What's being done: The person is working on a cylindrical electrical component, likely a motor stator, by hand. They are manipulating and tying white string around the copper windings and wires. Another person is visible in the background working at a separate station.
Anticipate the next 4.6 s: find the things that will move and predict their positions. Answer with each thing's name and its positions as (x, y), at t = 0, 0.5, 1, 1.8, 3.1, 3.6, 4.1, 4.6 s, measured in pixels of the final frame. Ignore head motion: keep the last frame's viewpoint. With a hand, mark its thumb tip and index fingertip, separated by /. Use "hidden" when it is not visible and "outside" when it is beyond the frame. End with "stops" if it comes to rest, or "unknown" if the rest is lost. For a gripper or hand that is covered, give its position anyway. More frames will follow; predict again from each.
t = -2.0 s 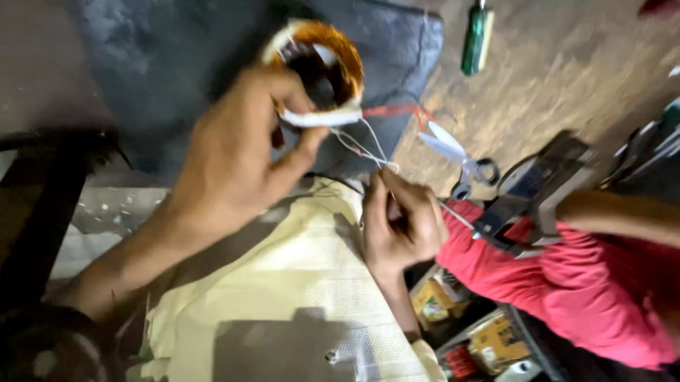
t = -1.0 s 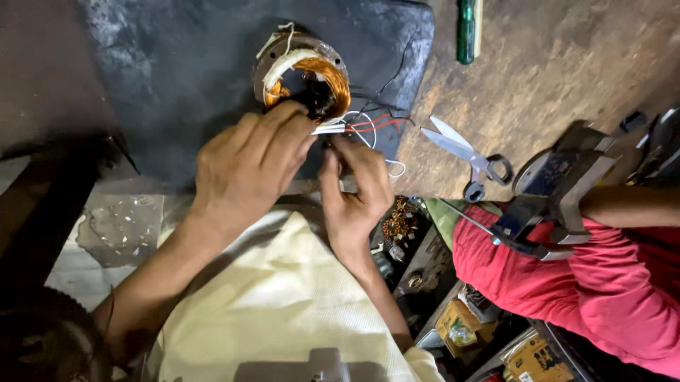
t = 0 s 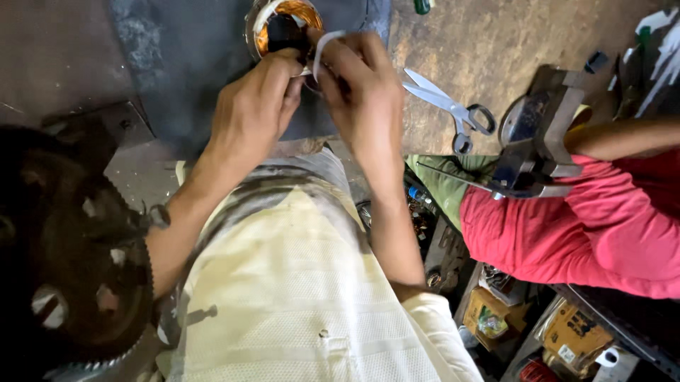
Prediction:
motor stator with copper windings: (287, 32) (281, 41) (280, 49) (296, 86) (296, 78) (298, 76) (299, 79) (295, 86)
white string: (321, 51) (327, 82) (454, 124) (350, 172) (322, 154) (318, 148) (323, 146) (306, 122)
left hand: (298, 84)/(294, 69) (292, 88)/(287, 73) (292, 92)/(285, 77) (284, 112)/(280, 104) (293, 99)/(286, 87) (288, 104)/(284, 104) (292, 109)/(286, 109) (294, 108)/(285, 101)
right hand: (325, 75)/(321, 45) (342, 44)/(355, 29) (657, 260)/(655, 255) (315, 115)/(325, 99) (317, 109)/(323, 102) (314, 106)/(309, 92) (322, 96)/(316, 84) (302, 126)/(310, 105)

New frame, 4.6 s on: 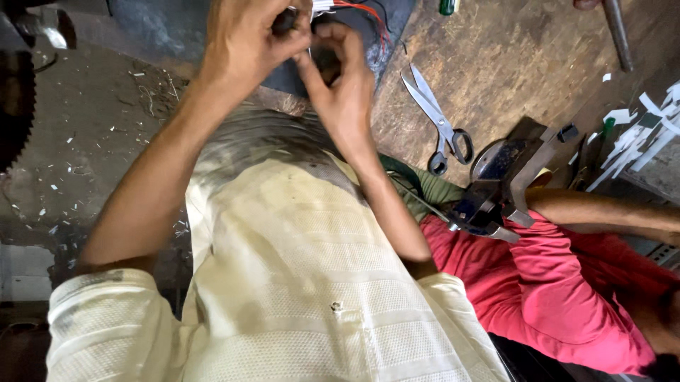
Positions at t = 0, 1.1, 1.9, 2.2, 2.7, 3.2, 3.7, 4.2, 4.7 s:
motor stator with copper windings: (313, 5) outside outside outside outside outside outside outside outside
white string: (310, 51) (317, 56) (326, 50) (335, 52) (330, 47) (337, 12) (331, 45) (354, 35) (351, 22)
left hand: (303, 32)/(299, 15) (301, 25)/(295, 9) (302, 14)/(307, 1) (297, 13)/(308, 2) (294, 12)/outside (294, 8)/outside (286, 5)/outside (295, 15)/outside (318, 5)/outside
right hand: (305, 52)/(321, 34) (367, 73)/(340, 85) (325, 65)/(321, 29) (325, 58)/(324, 27) (323, 52)/(320, 25) (314, 10)/outside (328, 46)/(319, 22) (341, 32)/(341, 12) (369, 55)/(374, 43)

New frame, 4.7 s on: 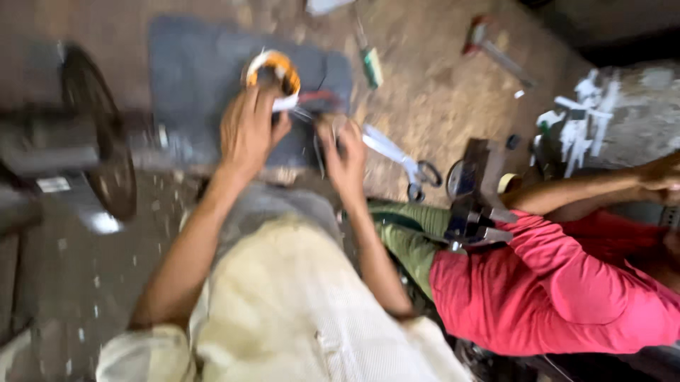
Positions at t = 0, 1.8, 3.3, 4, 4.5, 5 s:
motor stator with copper windings: (271, 79) (253, 84) (282, 72) (278, 74) (280, 79) (277, 94)
white string: (308, 119) (343, 189) (301, 137) (280, 204) (294, 155) (291, 165)
left hand: (285, 114)/(277, 95) (259, 115)/(250, 95) (280, 93)/(273, 73) (275, 93)/(267, 74) (286, 103)/(274, 83) (285, 121)/(279, 107)
right hand: (326, 134)/(327, 127) (462, 262)/(467, 261) (347, 171)/(348, 181) (349, 272)/(350, 277) (318, 164)/(325, 160) (287, 149)/(294, 148)

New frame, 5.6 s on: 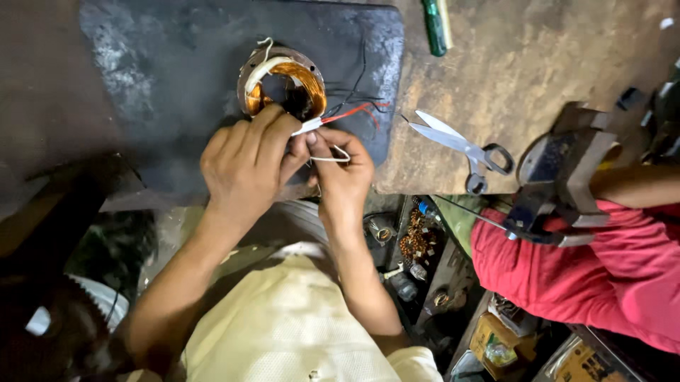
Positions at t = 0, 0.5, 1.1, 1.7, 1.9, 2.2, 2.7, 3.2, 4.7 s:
motor stator with copper windings: (282, 87) (276, 108) (273, 117) (264, 115) (263, 110) (262, 111) (271, 113) (282, 113) (312, 131)
white string: (335, 158) (348, 181) (366, 178) (312, 165) (296, 141) (286, 129) (335, 167) (382, 152) (344, 178)
left hand: (305, 135)/(290, 116) (301, 149)/(287, 138) (297, 155)/(286, 148) (296, 158)/(280, 145) (296, 154)/(277, 145) (298, 156)/(276, 144) (297, 149)/(282, 145) (303, 149)/(290, 142) (309, 154)/(302, 149)
right hand: (313, 137)/(316, 134) (341, 201)/(316, 192) (428, 216)/(429, 205) (311, 150)/(307, 120) (298, 142)/(279, 109) (306, 136)/(270, 107) (500, 319)/(542, 362) (548, 369)/(582, 369) (378, 263)/(369, 255)

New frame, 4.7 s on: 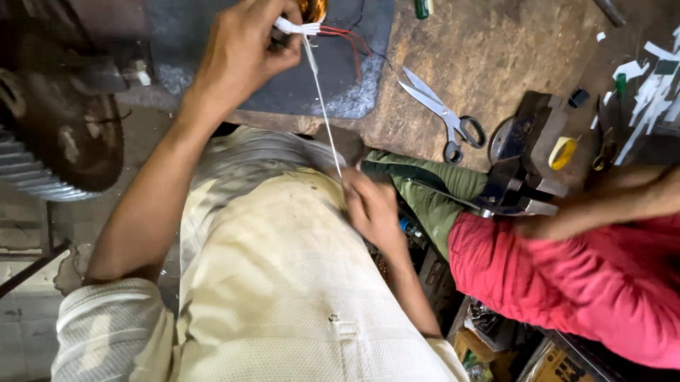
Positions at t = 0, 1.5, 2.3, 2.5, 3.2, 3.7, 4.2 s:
motor stator with copper windings: (300, 13) (304, 9) outside outside outside stops
white string: (323, 106) (306, 35) (325, 53) (354, 66) stops
left hand: (294, 45)/(289, 24) (292, 23)/(298, 7) (300, 36)/(301, 11) (300, 35)/(302, 15) (304, 36)/(308, 20) (303, 43)/(321, 18) (306, 40)/(335, 20)
right hand: (348, 186)/(340, 176) (316, 71)/(312, 41) (341, 93)/(348, 60) (421, 207)/(444, 194) (443, 325)/(440, 328) (360, 69)/(392, 37) (355, 56)/(370, 32)

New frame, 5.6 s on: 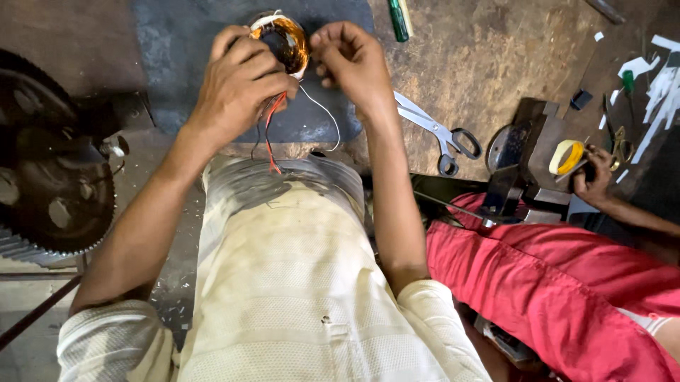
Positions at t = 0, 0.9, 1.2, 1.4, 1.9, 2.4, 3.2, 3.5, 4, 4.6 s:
motor stator with copper windings: (278, 45) (276, 42) (285, 45) (293, 51) (290, 51) (282, 44) (290, 65) (282, 60) (273, 16) (256, 1)
white string: (327, 112) (298, 79) (299, 90) (300, 90) (307, 79) (305, 81) (419, 179) (402, 163) (367, 129) (326, 122)
left hand: (281, 99)/(284, 93) (282, 96)/(282, 87) (279, 95)/(283, 87) (280, 93)/(286, 87) (282, 96)/(286, 89) (279, 87)/(285, 83) (278, 67)/(278, 63) (265, 54)/(260, 50) (253, 33)/(249, 26) (258, 41)/(249, 16)
right hand: (321, 44)/(317, 43) (306, 75)/(311, 34) (304, 96)/(327, 64) (301, 96)/(315, 79) (313, 80)/(321, 82) (319, 92)/(326, 93) (556, 301)/(562, 292) unknown

